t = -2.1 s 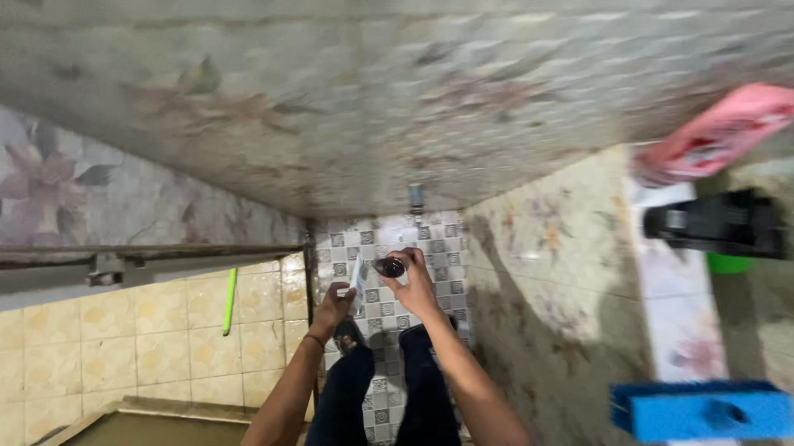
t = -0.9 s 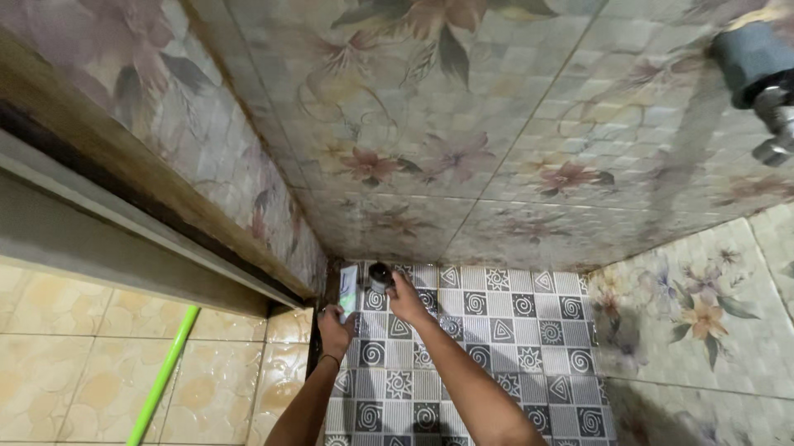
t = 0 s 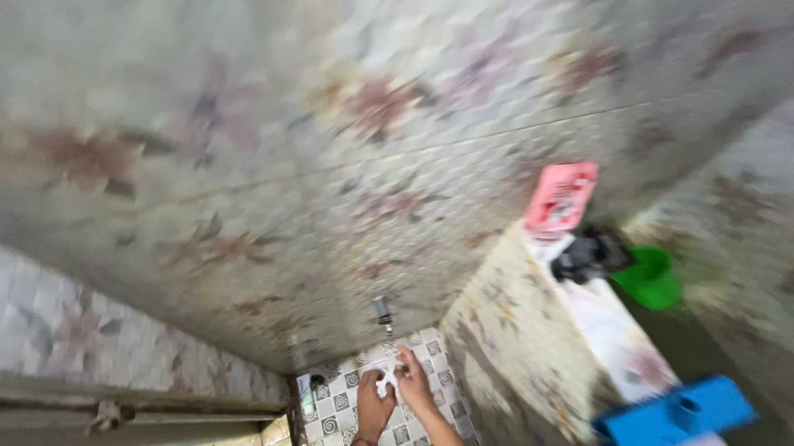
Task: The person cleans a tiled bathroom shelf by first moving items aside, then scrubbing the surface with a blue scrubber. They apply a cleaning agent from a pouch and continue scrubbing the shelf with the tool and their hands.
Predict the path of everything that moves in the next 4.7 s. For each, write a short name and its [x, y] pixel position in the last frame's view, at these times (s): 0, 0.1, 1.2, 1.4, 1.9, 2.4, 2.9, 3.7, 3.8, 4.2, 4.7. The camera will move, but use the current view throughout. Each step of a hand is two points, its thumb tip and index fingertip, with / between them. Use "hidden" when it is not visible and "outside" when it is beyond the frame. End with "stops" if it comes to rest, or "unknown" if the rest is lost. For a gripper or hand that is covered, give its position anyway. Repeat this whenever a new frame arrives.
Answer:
black squeeze tube: [576, 263] [576, 263] [513, 271] [513, 271] [472, 289] [273, 414] outside [292, 420] stops
dark gray squeeze tube: [604, 253] [604, 253] [520, 267] [524, 270] [489, 278] [313, 379] outside [300, 427] stops
left hand: [390, 385]/[383, 373] [411, 366]/[408, 357] [533, 295]/[528, 246] [530, 302]/[527, 254] [493, 321]/[478, 276] [295, 427]/[256, 405] outside outside outside outside/[305, 440] [469, 275]/[458, 262]
right hand: [395, 369]/[396, 342] [425, 357]/[428, 336] [533, 285]/[548, 274] [538, 286]/[549, 282] [510, 295]/[512, 285] [319, 387]/[324, 375] outside outside/[276, 440] outside/[283, 443] [362, 436]/[361, 420] [463, 356]/[466, 341]

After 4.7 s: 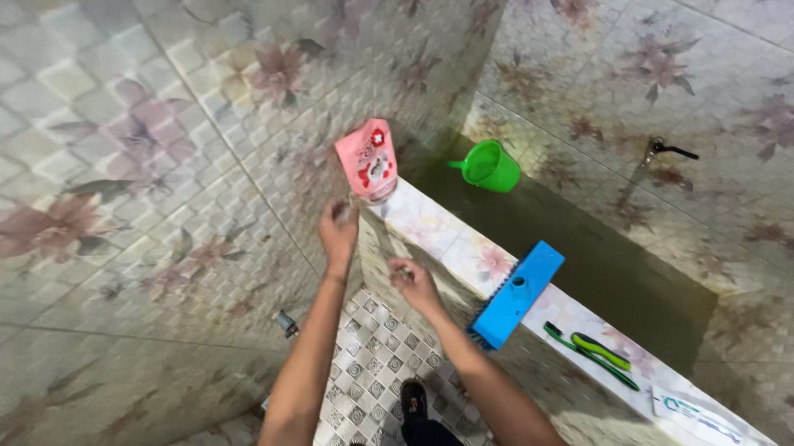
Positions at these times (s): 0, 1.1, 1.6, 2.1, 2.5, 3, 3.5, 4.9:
pink body wash refill pouch: [368, 160] [393, 230] [387, 236] [387, 239] [388, 255] [386, 262] [384, 268] [391, 275]
left hand: [355, 207]/[342, 201] [370, 239]/[373, 233] [363, 240]/[360, 236] [362, 250]/[370, 239] [381, 260]/[378, 240] [378, 261]/[377, 250] [375, 263]/[368, 265] [394, 265]/[371, 274]
right hand: [393, 280]/[390, 266] [424, 231]/[423, 195] [409, 233]/[407, 226] [414, 247]/[411, 236] [376, 288]/[378, 273] [389, 274]/[384, 266] [392, 270]/[378, 268] [398, 273]/[383, 271]

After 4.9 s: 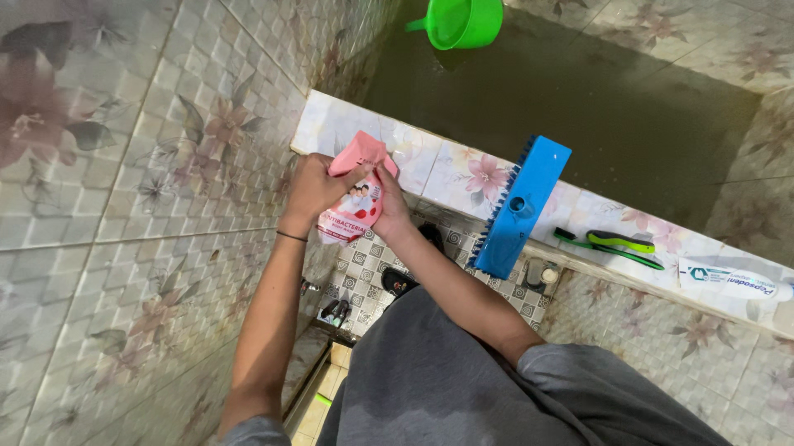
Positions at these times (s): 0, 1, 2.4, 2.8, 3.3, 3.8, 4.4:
pink body wash refill pouch: [356, 188] [355, 194] [290, 194] [305, 194] [310, 210] [326, 212] [339, 223]
left hand: [362, 170]/[340, 183] [356, 178]/[345, 186] [275, 192]/[281, 207] [287, 198]/[292, 191] [302, 215]/[304, 206] [314, 217]/[320, 215] [317, 220]/[329, 229]
right hand: [379, 164]/[363, 163] [378, 170]/[364, 167] [397, 169]/[420, 126] [376, 146]/[397, 108] [349, 99]/[372, 51] [370, 141]/[398, 92] [381, 203]/[371, 181]

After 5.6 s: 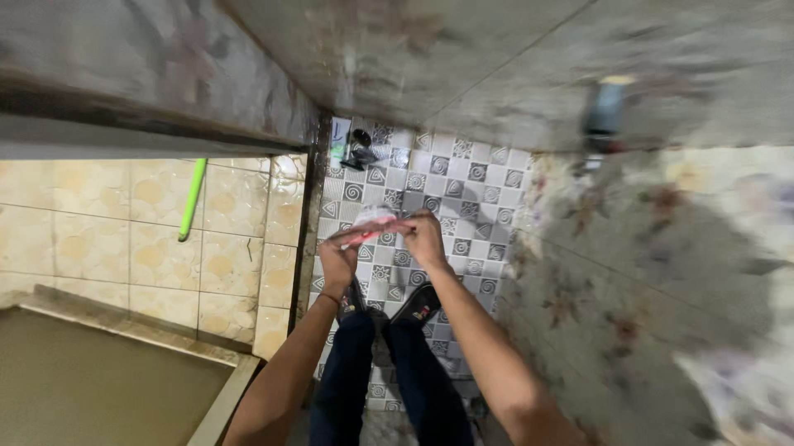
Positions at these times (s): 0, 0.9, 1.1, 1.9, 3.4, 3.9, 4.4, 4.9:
dark brown bottle: [361, 138] [361, 138] [361, 138] [380, 156] [520, 124] [520, 124] hidden hidden
black squeeze tube: [354, 156] [354, 156] [354, 156] [360, 157] [471, 141] hidden hidden hidden
dark gray squeeze tube: [366, 155] [366, 155] [366, 155] [379, 172] hidden hidden hidden hidden
pink body wash refill pouch: [370, 229] [368, 196] [370, 195] [530, 231] stops
left hand: [357, 241]/[365, 230] [358, 211]/[360, 197] [358, 206]/[361, 196] [369, 181]/[350, 143] [483, 276]/[486, 262] outside outside outside
right hand: [403, 228]/[393, 222] [404, 189]/[402, 174] [400, 180]/[410, 165] [389, 174]/[395, 148] [530, 314]/[533, 293] outside outside outside

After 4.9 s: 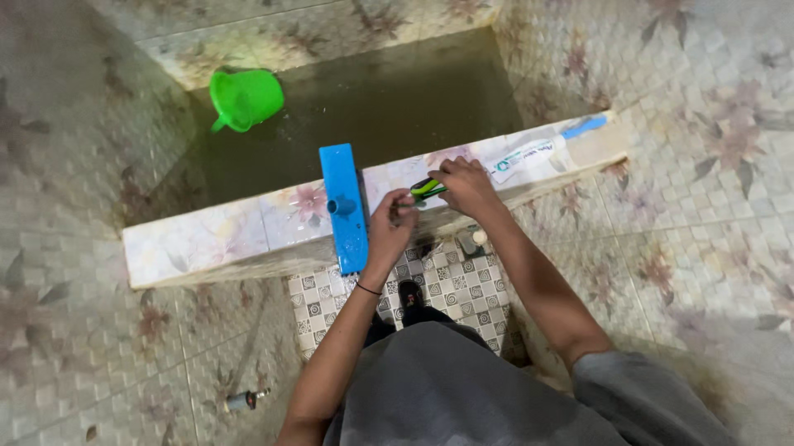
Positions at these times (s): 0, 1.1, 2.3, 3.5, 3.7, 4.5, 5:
pair of green and black toothbrushes: [428, 188] [486, 182] [660, 128] [421, 256] [297, 439] outside outside
large white Pepsodent toothpaste tube: [526, 157] [526, 157] [635, 141] [430, 247] [328, 403] outside outside
blue toothbrush: [583, 128] [583, 128] [636, 154] [441, 239] [356, 360] outside outside
clear plastic case: [592, 147] [592, 147] [665, 178] [464, 236] [360, 369] outside outside
left hand: [415, 211]/[410, 192] [488, 184]/[480, 186] [626, 160]/[599, 151] [447, 243]/[435, 232] [363, 368]/[350, 356] outside outside
right hand: [444, 196]/[431, 175] [533, 206]/[531, 190] [625, 182]/[636, 179] [452, 244]/[441, 207] [381, 357]/[348, 324] outside [372, 444]/[372, 422]

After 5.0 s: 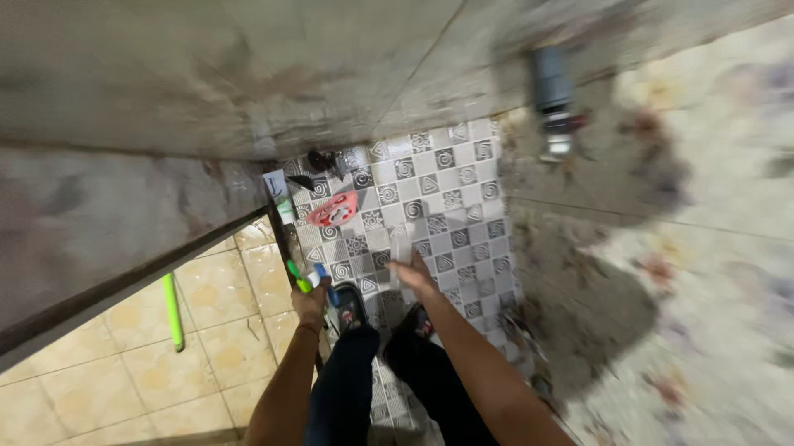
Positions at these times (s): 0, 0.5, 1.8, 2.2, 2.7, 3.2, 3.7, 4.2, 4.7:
pair of green and black toothbrushes: [299, 278] [341, 163] [425, 123] stops
large white Pepsodent toothpaste tube: [313, 278] [345, 173] [438, 115] stops
blue toothbrush: [326, 282] [335, 190] hidden hidden hidden hidden hidden hidden hidden
clear plastic case: [401, 251] [407, 149] [472, 70] [472, 70] [472, 70] hidden hidden hidden hidden
white and blue cleaning agent pouch: [521, 332] [521, 332] [543, 231] [527, 198] [528, 151] [676, 43] hidden outside outside
left hand: [327, 276]/[317, 283] [333, 212]/[312, 205] [502, 232]/[507, 223] [493, 227]/[493, 205] [472, 183]/[481, 175] [521, 123]/[530, 112] [786, 60]/[779, 44] outside outside
right hand: [385, 262]/[401, 246] [412, 221]/[410, 201] [542, 266]/[541, 264] [516, 239]/[513, 239] [506, 197]/[497, 191] [565, 152]/[563, 139] outside outside outside

